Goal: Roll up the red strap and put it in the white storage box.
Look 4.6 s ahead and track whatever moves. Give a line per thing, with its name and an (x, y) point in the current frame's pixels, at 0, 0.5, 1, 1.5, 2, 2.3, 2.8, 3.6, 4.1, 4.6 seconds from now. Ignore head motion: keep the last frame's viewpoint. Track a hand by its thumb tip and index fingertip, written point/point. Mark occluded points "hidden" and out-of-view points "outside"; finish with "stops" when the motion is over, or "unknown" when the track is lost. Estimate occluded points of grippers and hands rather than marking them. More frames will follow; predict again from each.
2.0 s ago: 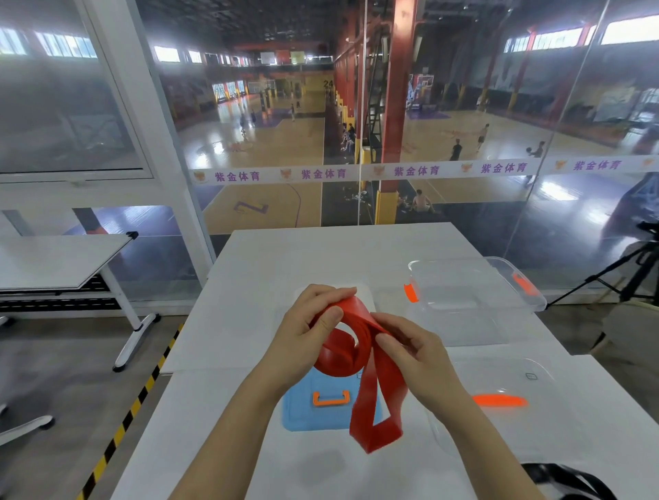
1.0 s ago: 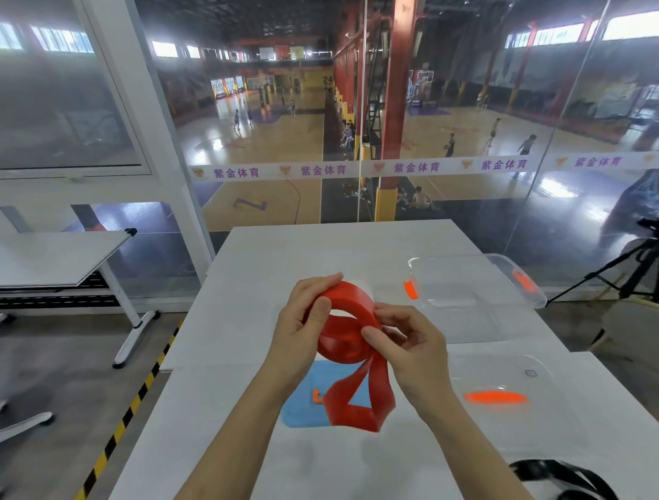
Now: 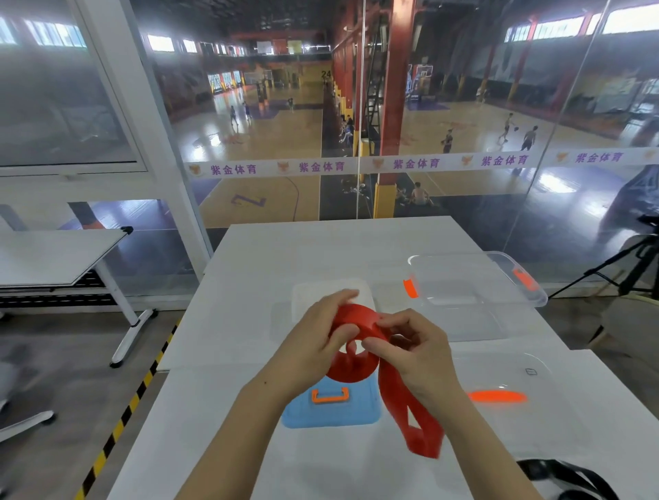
red strap: (364, 361) (332, 313) (312, 302) (299, 311) (318, 308) (335, 320) (339, 326) (351, 345) (361, 374) (355, 368)
left hand: (350, 321)/(358, 293) (294, 283)/(308, 260) (243, 273)/(256, 253) (239, 283)/(254, 266) (277, 277)/(290, 257) (306, 285)/(321, 267) (302, 281)/(316, 261) (303, 295)/(314, 292) (336, 322)/(345, 298) (330, 316)/(332, 302)
right hand: (365, 343)/(378, 329) (368, 361)/(365, 343) (370, 383)/(370, 364) (401, 332)/(403, 316) (367, 350)/(375, 319) (348, 335)/(358, 302) (355, 330)/(366, 312) (361, 332)/(373, 309) (362, 341)/(372, 323) (368, 342)/(380, 321)

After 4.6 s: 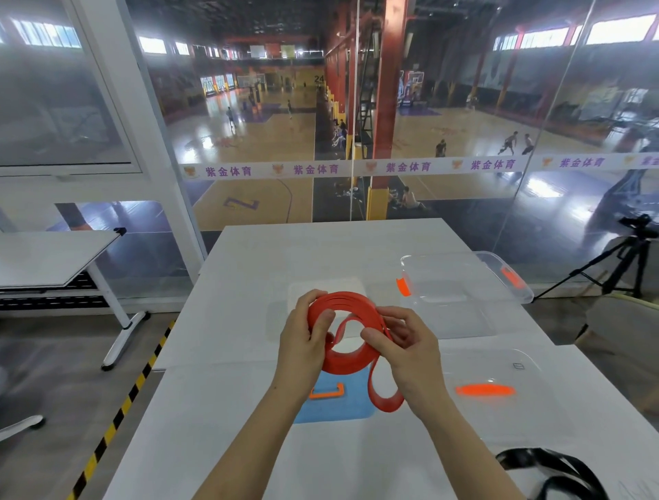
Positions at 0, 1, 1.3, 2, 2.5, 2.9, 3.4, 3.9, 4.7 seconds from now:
red strap: (352, 356) (317, 359) (283, 338) (307, 295) (312, 288) (314, 294) (311, 309) (311, 317) (314, 309)
left hand: (328, 306)/(330, 293) (307, 315)/(316, 300) (261, 310)/(270, 299) (292, 289)/(288, 283) (298, 285)/(295, 284) (292, 298)/(283, 295) (293, 303)/(285, 294) (290, 308)/(282, 295) (302, 313)/(295, 302)
right hand: (364, 331)/(375, 311) (336, 329)/(350, 329) (317, 343)/(326, 338) (313, 294)/(323, 284) (324, 286)/(320, 281) (325, 292)/(327, 292) (320, 306)/(322, 306) (321, 311)/(323, 310) (330, 303)/(331, 296)

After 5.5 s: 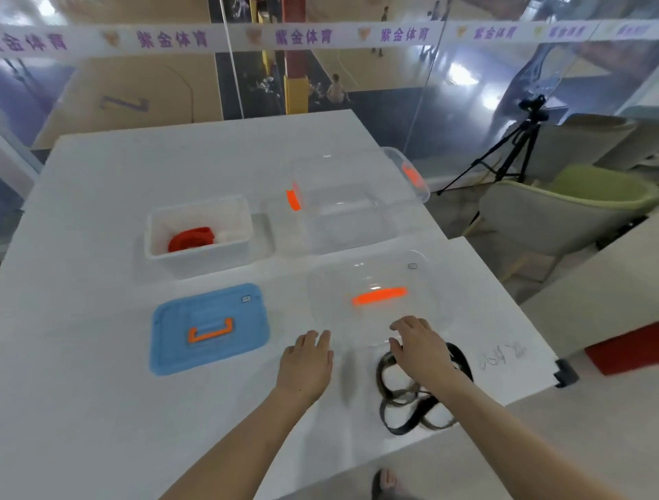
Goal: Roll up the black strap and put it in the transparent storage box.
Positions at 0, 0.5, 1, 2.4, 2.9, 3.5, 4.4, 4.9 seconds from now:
black strap: (417, 394) (424, 389) (432, 397) (450, 382) (528, 375) (593, 367) (637, 306) (595, 333)
left hand: (328, 350)/(325, 330) (394, 376)/(378, 373) (390, 381)/(394, 375) (400, 391)/(411, 395) (483, 305)/(480, 290) (562, 244)/(568, 237) (513, 239)/(541, 221) (488, 284)/(504, 264)
right hand: (394, 340)/(394, 330) (431, 350)/(425, 336) (437, 353)/(432, 348) (450, 404)/(453, 410) (507, 332)/(503, 340) (538, 314)/(539, 317) (573, 239)/(612, 244) (560, 276)/(593, 269)

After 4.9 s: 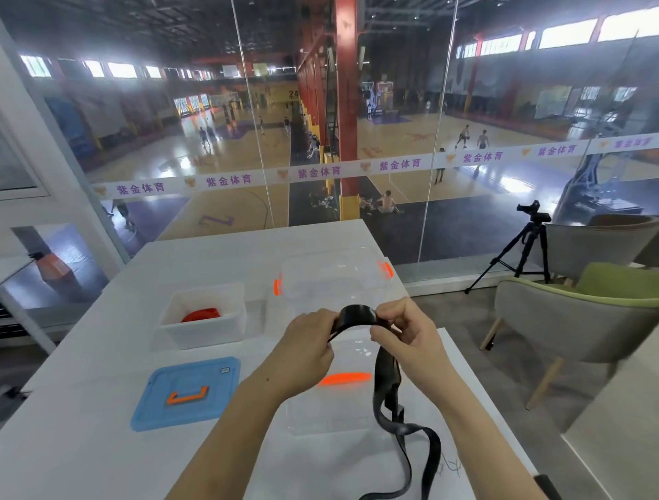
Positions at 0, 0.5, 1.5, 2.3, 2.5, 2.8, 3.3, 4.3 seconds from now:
black strap: (387, 379) (390, 383) (390, 384) (360, 366) (369, 368) (379, 382) (384, 375) (376, 361)
left hand: (325, 338)/(342, 323) (338, 348)/(350, 314) (343, 303)/(360, 308) (311, 302)/(347, 298) (320, 309)/(344, 306) (347, 334)/(354, 304) (362, 336)/(367, 337) (363, 327)/(373, 312)
right hand: (371, 331)/(380, 324) (376, 331)/(382, 318) (371, 350)/(374, 330) (356, 344)/(359, 336) (364, 338)/(369, 333) (366, 351)/(369, 340) (371, 342)/(374, 338) (374, 345)/(375, 327)

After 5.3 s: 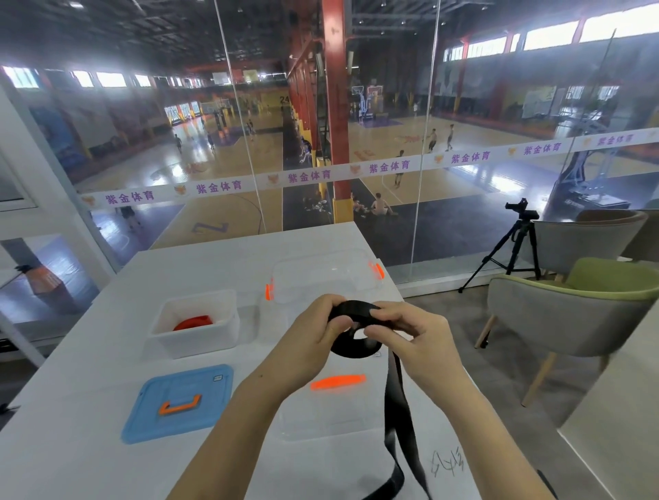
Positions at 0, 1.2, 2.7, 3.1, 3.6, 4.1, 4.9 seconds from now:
black strap: (367, 347) (352, 324) (356, 328) (361, 333) (360, 333) (366, 352) (371, 360)
left hand: (343, 312)/(354, 308) (313, 291)/(325, 279) (324, 290)/(336, 285) (320, 298)/(333, 282) (331, 296)/(342, 280) (351, 316)/(356, 296) (356, 327)/(362, 303)
right hand: (369, 329)/(372, 314) (364, 314)/(370, 301) (360, 312)/(366, 295) (372, 318)/(376, 296) (370, 322)/(374, 297) (375, 329)/(377, 311) (376, 339)/(378, 320)

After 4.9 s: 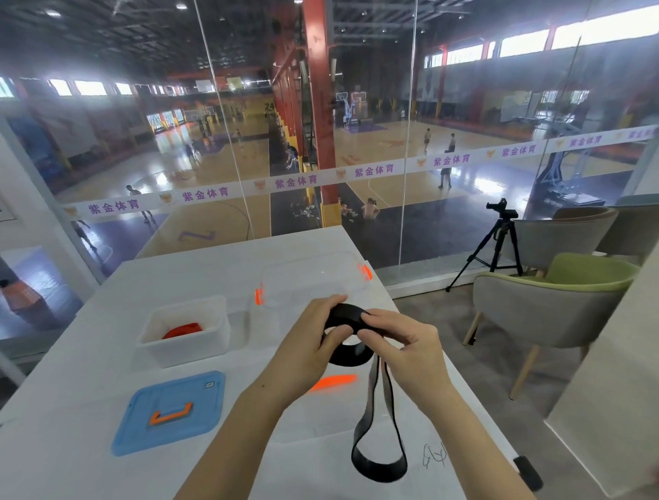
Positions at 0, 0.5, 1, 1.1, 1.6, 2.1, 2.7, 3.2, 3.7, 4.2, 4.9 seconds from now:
black strap: (358, 354) (359, 340) (358, 356) (358, 352) (366, 352) (354, 342) (344, 360) (341, 344) (341, 329) (348, 348) (331, 311)
left hand: (343, 322)/(349, 300) (320, 305)/(334, 299) (331, 313)/(342, 308) (324, 308)/(337, 306) (330, 312)/(336, 290) (307, 308)/(329, 308) (327, 319)/(341, 320) (314, 307)/(330, 305) (303, 300)/(324, 300) (334, 316)/(349, 306) (290, 291)/(301, 280)
right hand: (363, 333)/(364, 315) (373, 325)/(378, 301) (365, 329)/(367, 312) (369, 330)/(372, 310) (378, 330)/(382, 316) (369, 330)/(373, 308) (349, 339)/(353, 321) (356, 330)/(364, 320) (359, 325)/(363, 308) (358, 333)/(370, 322) (352, 318)/(358, 296)

